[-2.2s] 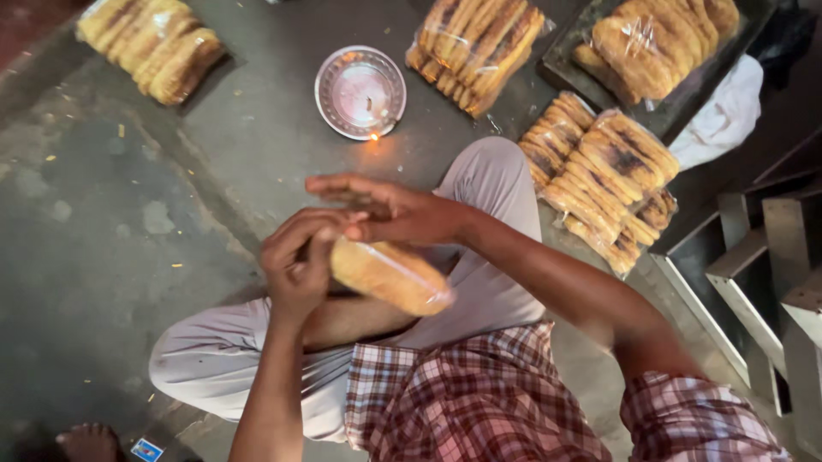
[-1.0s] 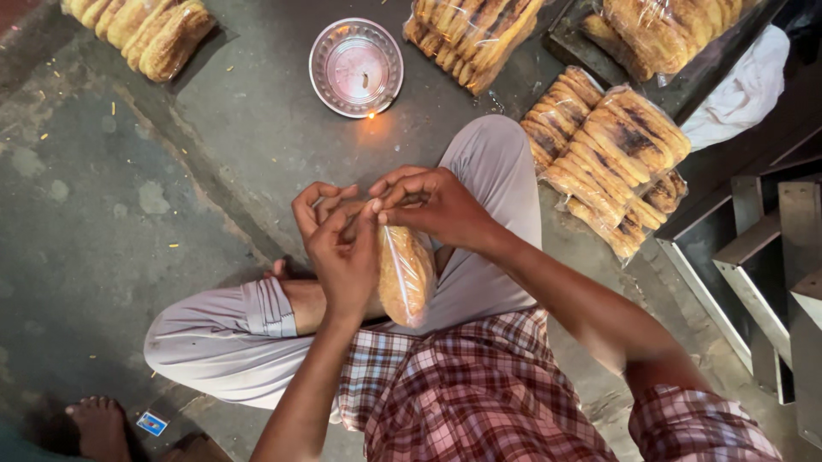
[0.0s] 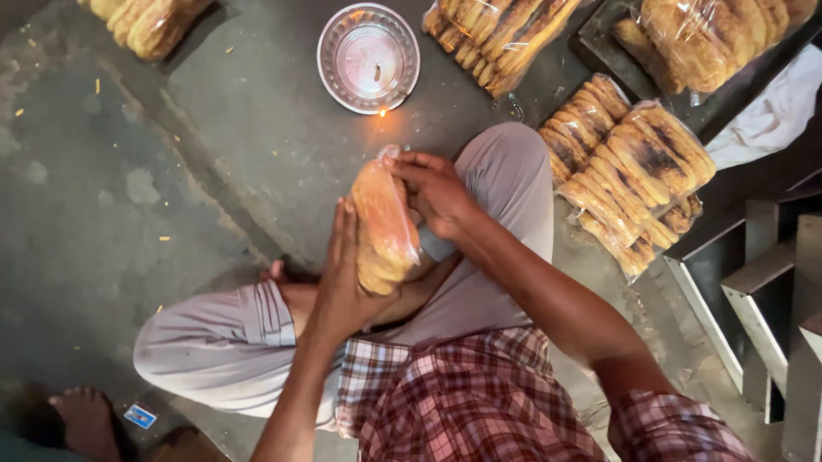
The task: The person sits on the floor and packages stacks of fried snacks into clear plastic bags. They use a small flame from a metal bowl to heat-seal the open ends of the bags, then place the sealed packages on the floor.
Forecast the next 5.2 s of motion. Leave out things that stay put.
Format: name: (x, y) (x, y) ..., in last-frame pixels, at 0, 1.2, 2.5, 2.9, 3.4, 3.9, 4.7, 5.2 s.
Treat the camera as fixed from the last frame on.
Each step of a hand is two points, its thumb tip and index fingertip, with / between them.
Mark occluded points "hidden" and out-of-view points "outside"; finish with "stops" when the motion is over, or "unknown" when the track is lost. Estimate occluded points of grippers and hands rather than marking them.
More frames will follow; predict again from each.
clear bag of fried snacks: (384, 225) (384, 176) (337, 297) (171, 181) (198, 154) (183, 129) stops
left hand: (402, 287)/(348, 206) (387, 245)/(359, 153) (363, 342)/(333, 291) (165, 207)/(171, 180) (188, 175)/(181, 147) (144, 160)/(129, 152) (537, 266)/(539, 239) unknown
right hand: (393, 164)/(389, 165) (387, 151)/(378, 156) (400, 178)/(392, 205) (488, 153)/(497, 152) (503, 144)/(506, 142) (496, 144)/(505, 143) (507, 134)/(515, 135) (503, 127)/(514, 127)

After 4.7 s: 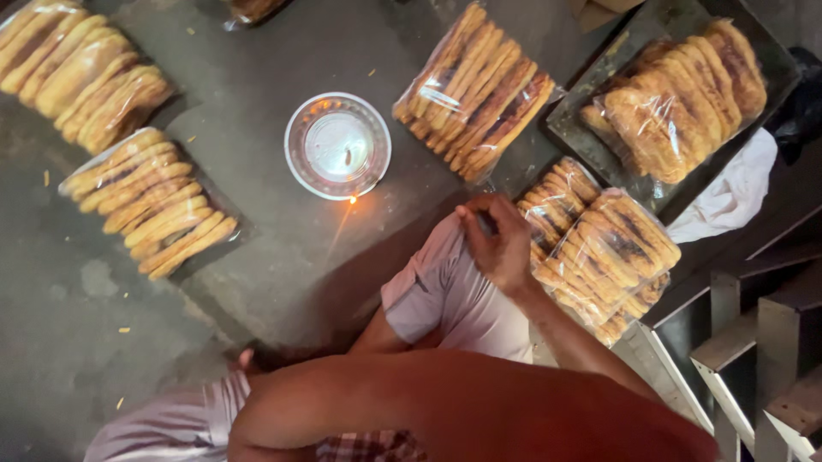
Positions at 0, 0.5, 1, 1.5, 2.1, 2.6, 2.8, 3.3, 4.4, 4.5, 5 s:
clear bag of fried snacks: hidden hidden hidden (252, 273) (280, 336) (289, 294) (293, 287) (310, 282) (297, 284) (296, 286) (296, 301)
right hand: (462, 208)/(470, 209) (458, 201)/(469, 202) (454, 195)/(464, 194) (315, 228)/(305, 177) (308, 292)/(303, 298) (348, 304)/(374, 250) (366, 294)/(348, 262) (365, 279)/(324, 246) (355, 275)/(319, 242) (358, 278)/(320, 244) (351, 272)/(313, 240)

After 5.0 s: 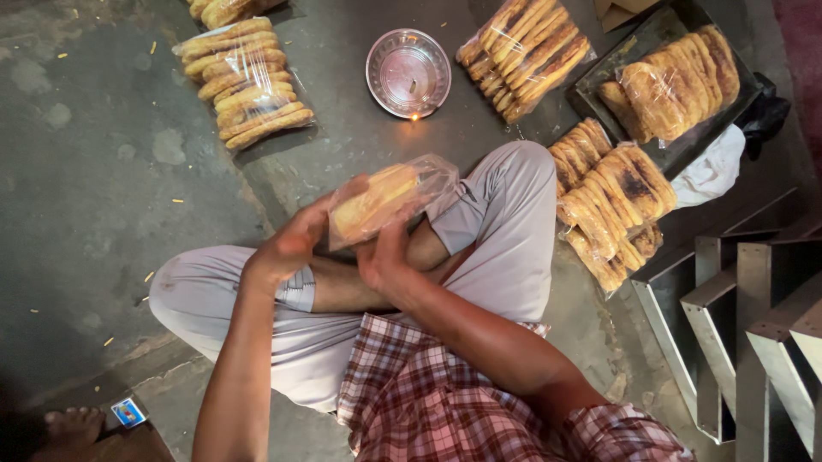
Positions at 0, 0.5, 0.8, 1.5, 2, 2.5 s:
clear bag of fried snacks: (383, 203) (363, 191) (351, 192) (353, 212) (359, 210) outside
left hand: (323, 229)/(366, 189) (335, 206)/(343, 198) (317, 196)/(322, 178) (297, 210)/(301, 198) (305, 233)/(307, 233) outside
right hand: (423, 202)/(381, 185) (441, 178)/(424, 159) (384, 169)/(381, 149) (407, 180)/(388, 185) (420, 178)/(411, 179) outside

